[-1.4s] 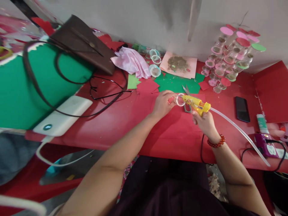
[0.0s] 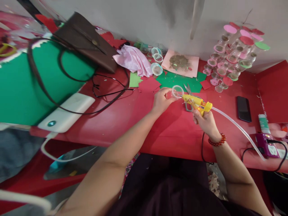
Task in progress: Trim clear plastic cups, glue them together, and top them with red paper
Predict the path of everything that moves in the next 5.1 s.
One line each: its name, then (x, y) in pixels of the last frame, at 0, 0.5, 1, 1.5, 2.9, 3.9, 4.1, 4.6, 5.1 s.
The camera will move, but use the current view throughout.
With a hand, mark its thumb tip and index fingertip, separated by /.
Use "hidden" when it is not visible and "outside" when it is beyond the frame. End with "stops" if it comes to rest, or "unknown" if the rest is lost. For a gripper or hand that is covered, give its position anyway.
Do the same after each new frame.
yellow hot glue gun: (197, 103) (196, 104) (195, 105) (216, 104) stops
joined clear plastic cups with red round end: (174, 93) (170, 89) (171, 90) (178, 98) (176, 106) stops
red paper square: hidden hidden hidden hidden (149, 82) (169, 90) (173, 88) (179, 100) (179, 101)
left hand: (176, 97)/(175, 93) (171, 91)/(169, 87) (171, 91)/(169, 87) (180, 104)/(180, 98) (157, 89)/(158, 89) (166, 93)/(169, 92) (165, 93)/(168, 91) (177, 108)/(177, 107) (195, 101)/(194, 88)
right hand: (193, 108)/(191, 112) (190, 109)/(190, 111) (190, 110)/(190, 112) (208, 102)/(211, 105) (190, 94)/(190, 91) (198, 92)/(199, 92) (198, 92)/(198, 92) (199, 92)/(199, 92) (200, 92)/(201, 91)

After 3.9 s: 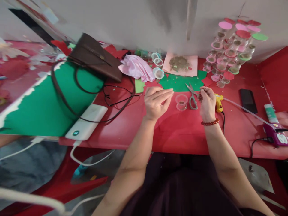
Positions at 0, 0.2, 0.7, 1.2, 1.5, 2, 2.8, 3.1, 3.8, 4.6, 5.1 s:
joined clear plastic cups with red round end: (182, 102) (182, 102) (182, 102) (182, 102) (182, 102) (182, 102) hidden hidden (185, 97) (183, 101) hidden
red paper square: (174, 91) (177, 88) (184, 100) (184, 100) (185, 100) (185, 100) (186, 105) (181, 101) (176, 87) (182, 90) (174, 96)
left hand: (170, 94)/(173, 93) (170, 94)/(172, 92) (182, 107)/(182, 106) (198, 99)/(196, 86) (196, 93)/(196, 79) (176, 74)/(179, 70) (188, 111)/(190, 97) (185, 111)/(174, 89) (183, 96)/(180, 92) (184, 99)/(184, 94) (178, 100)/(176, 96)
right hand: (201, 89)/(201, 89) (200, 90)/(200, 90) (201, 90)/(201, 89) (203, 89)/(203, 88) (202, 89)/(203, 88) (203, 88)/(203, 88) (207, 81)/(201, 92) (208, 81)/(201, 93) (201, 85)/(198, 90) (186, 98)/(184, 83) (182, 102)/(173, 92)

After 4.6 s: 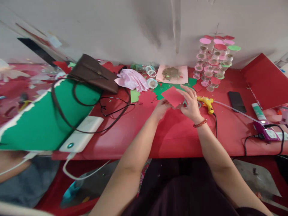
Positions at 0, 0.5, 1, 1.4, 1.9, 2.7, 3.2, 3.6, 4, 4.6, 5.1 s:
joined clear plastic cups with red round end: (175, 106) hidden hidden hidden hidden hidden (173, 109) (175, 110) (176, 106) (171, 101) (172, 99)
red paper square: (173, 96) (167, 102) hidden hidden hidden (165, 105) (172, 101) (176, 102) (175, 97) (171, 91) (174, 89)
left hand: (176, 104)/(176, 100) (171, 106)/(170, 103) (175, 101)/(178, 94) (179, 103)/(182, 95) (178, 104)/(181, 96) (150, 91)/(153, 82) (156, 96)/(156, 95) (180, 111)/(176, 104) (180, 105)/(178, 102) (174, 101)/(174, 101) (161, 103)/(167, 88)
right hand: (177, 103)/(175, 89) (175, 108)/(166, 99) (171, 107)/(164, 101) (170, 109)/(163, 101) (171, 110)/(165, 100) (171, 112)/(164, 100) (185, 94)/(182, 94) (189, 93)/(188, 92) (190, 91)/(187, 92) (170, 113)/(175, 89) (172, 109)/(179, 91)

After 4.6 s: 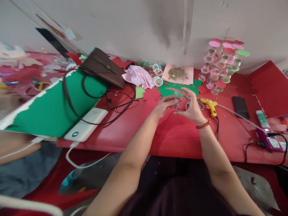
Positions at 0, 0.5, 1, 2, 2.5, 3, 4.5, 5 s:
joined clear plastic cups with red round end: (176, 101) (178, 98) (178, 96) (181, 105) (180, 107) (180, 106) (181, 103) (182, 103)
red paper square: (177, 91) (180, 88) (179, 86) (183, 97) (182, 100) (182, 98) (180, 96) (182, 95)
left hand: (179, 100)/(179, 101) (166, 101)/(173, 87) (179, 110)/(170, 77) (182, 116)/(179, 88) (178, 116)/(182, 93) (180, 115)/(178, 89) (181, 116)/(171, 81) (182, 116)/(170, 81)
right hand: (173, 112)/(180, 89) (176, 109)/(184, 91) (177, 107)/(182, 88) (187, 98)/(187, 99) (187, 103)/(183, 101) (187, 99)/(184, 98) (189, 99)/(185, 98) (190, 99)/(187, 97)

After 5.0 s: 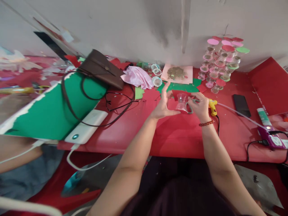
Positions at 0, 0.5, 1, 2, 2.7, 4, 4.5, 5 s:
joined clear plastic cups with red round end: (181, 103) (182, 103) (184, 103) (182, 102) (176, 101) (174, 97) (171, 100) (173, 101)
red paper square: (181, 95) (181, 95) (183, 94) (182, 93) (177, 108) (174, 106) (174, 107) (176, 96)
left hand: (182, 115)/(168, 80) (183, 116)/(174, 84) (182, 115)/(169, 81) (180, 108)/(167, 79) (169, 88)/(166, 86) (164, 86)/(168, 88) (167, 93)/(164, 85) (169, 95)/(165, 84)
right hand: (189, 98)/(186, 97) (188, 98)/(185, 97) (191, 96)/(188, 96) (188, 97)/(187, 97) (183, 100)/(183, 101) (178, 102)/(182, 101) (178, 101)/(180, 103) (179, 102)/(184, 107)

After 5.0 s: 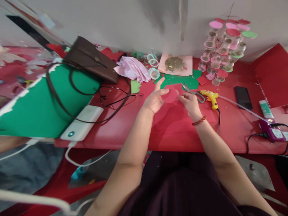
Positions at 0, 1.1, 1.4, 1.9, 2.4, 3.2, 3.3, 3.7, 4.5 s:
joined clear plastic cups with red round end: (171, 95) (177, 92) (175, 95) (174, 101) (175, 104) (174, 91) (174, 92) (176, 91) (177, 91)
red paper square: (175, 89) (175, 99) (176, 103) (179, 91) (178, 93) (176, 98) (176, 98) (176, 99) (179, 97)
left hand: (168, 88)/(163, 76) (171, 93)/(169, 96) (172, 93)/(167, 98) (172, 94)/(171, 96) (174, 94)/(171, 100) (173, 92)/(170, 92) (172, 94)/(171, 92) (174, 96)/(173, 92) (171, 92)/(171, 78)
right hand: (178, 96)/(183, 101) (178, 94)/(183, 98) (179, 94)/(186, 98) (180, 95)/(183, 100) (181, 95)/(179, 98) (178, 92)/(185, 98) (178, 93)/(185, 98) (176, 94)/(179, 96) (176, 94)/(179, 98)

